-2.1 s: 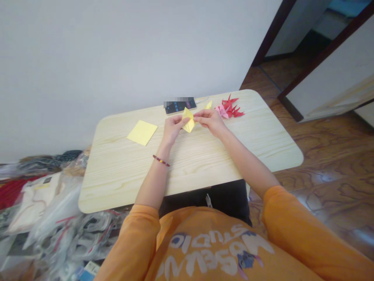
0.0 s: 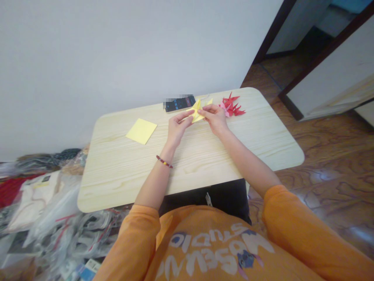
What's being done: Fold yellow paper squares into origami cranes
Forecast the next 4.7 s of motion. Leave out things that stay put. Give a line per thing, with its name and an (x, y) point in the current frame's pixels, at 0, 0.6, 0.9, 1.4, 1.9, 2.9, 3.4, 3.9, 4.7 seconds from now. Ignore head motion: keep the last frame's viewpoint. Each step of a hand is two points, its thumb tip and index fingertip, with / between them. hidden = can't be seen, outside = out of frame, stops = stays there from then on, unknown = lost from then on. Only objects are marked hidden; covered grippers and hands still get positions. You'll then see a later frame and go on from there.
partly folded yellow paper crane: (197, 112) (196, 112) (196, 113) (196, 112) (197, 114) (195, 120) (195, 120) (195, 121) (198, 124)
left hand: (194, 117)/(194, 111) (197, 119)/(193, 112) (196, 120)/(193, 113) (197, 121)/(193, 114) (197, 126)/(196, 112) (198, 123)/(196, 112) (198, 125)/(193, 114) (199, 125)/(196, 118) (201, 128)/(202, 119)
right hand: (197, 110)/(202, 110) (195, 109)/(201, 111) (195, 109)/(201, 111) (195, 109)/(201, 111) (198, 107)/(204, 110) (196, 112)/(197, 114) (195, 115)/(198, 116) (195, 113)/(198, 115) (199, 106)/(205, 113)

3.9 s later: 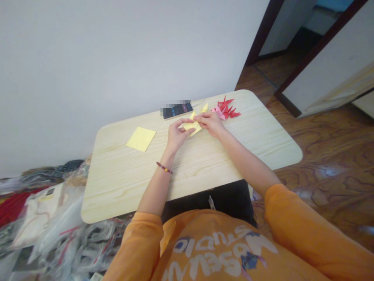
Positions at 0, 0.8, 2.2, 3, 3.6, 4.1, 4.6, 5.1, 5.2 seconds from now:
partly folded yellow paper crane: (192, 126) (196, 128) (191, 126) (189, 125) (188, 123) (184, 121) (190, 115) (187, 120) (187, 121)
left hand: (196, 129)/(193, 122) (199, 132)/(199, 124) (195, 129)/(192, 119) (193, 128)/(190, 117) (193, 126)/(189, 115) (191, 125)/(183, 117) (187, 124)/(182, 119) stops

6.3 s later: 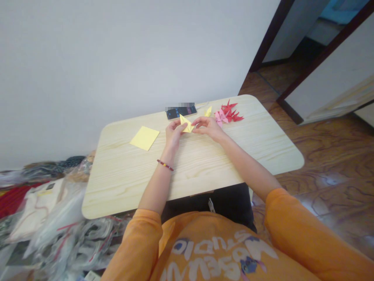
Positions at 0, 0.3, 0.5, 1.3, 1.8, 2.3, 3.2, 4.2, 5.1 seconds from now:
partly folded yellow paper crane: (186, 125) (187, 125) (187, 126) (188, 127) (196, 127) (195, 128) (190, 132) (192, 125) (192, 128)
left hand: (188, 123)/(183, 121) (187, 123)/(178, 115) (186, 123)/(179, 118) (188, 123)/(185, 120) (192, 125)/(189, 120) (191, 123)/(189, 121) (190, 124)/(188, 121) (189, 119)/(191, 120) (195, 124)/(194, 124)
right hand: (192, 132)/(193, 125) (192, 130)/(193, 127) (191, 133)/(193, 126) (191, 134)/(194, 126) (197, 123)/(197, 121) (200, 122)/(196, 123) (190, 127)/(194, 125) (194, 124)/(197, 121) (194, 125)/(197, 122)

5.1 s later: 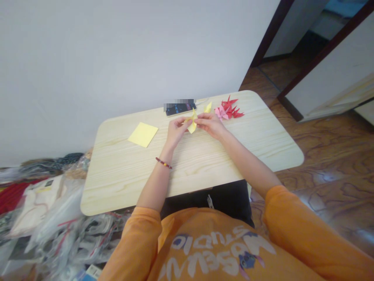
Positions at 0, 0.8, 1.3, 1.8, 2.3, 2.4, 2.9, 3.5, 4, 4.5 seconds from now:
left hand: (194, 120)/(193, 120) (193, 119)/(191, 119) (193, 120)/(191, 118) (193, 119)/(190, 118) (192, 119)/(190, 118) (192, 119)/(190, 118) (193, 120)/(190, 117) (192, 119)/(188, 115) stops
right hand: (194, 121)/(197, 118) (190, 126)/(194, 123) (190, 125)/(194, 124) (189, 126)/(193, 125) stops

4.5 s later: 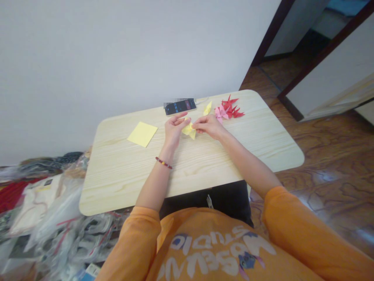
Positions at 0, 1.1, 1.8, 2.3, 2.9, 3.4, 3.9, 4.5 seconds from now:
partly folded yellow paper crane: (189, 130) (188, 132) (188, 132) (186, 125) (189, 126) (188, 123) (195, 123) (198, 124)
left hand: (191, 119)/(187, 114) (189, 119)/(184, 116) (189, 121)/(186, 116) (189, 119)/(184, 115) (192, 120)/(190, 118) (186, 119)/(184, 115) (192, 117)/(194, 120) (196, 120)/(195, 124)
right hand: (190, 126)/(193, 127) (190, 129)/(193, 129) (189, 130)/(192, 129) (191, 123)/(193, 125) (192, 120)/(194, 120) (189, 125)/(192, 119) (194, 116)/(197, 117) (194, 116)/(196, 119)

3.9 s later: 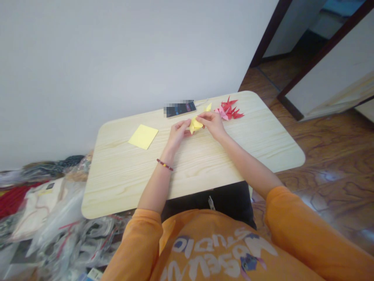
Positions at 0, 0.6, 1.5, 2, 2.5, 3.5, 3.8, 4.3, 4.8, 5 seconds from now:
left hand: (192, 119)/(194, 122) (196, 122)/(195, 126) (197, 124)/(195, 126) (197, 125)/(196, 128) (197, 126)/(195, 127) (195, 126)/(191, 125) (192, 123)/(188, 123) (190, 124)/(187, 120) (194, 124)/(192, 123) (191, 122)/(188, 122)

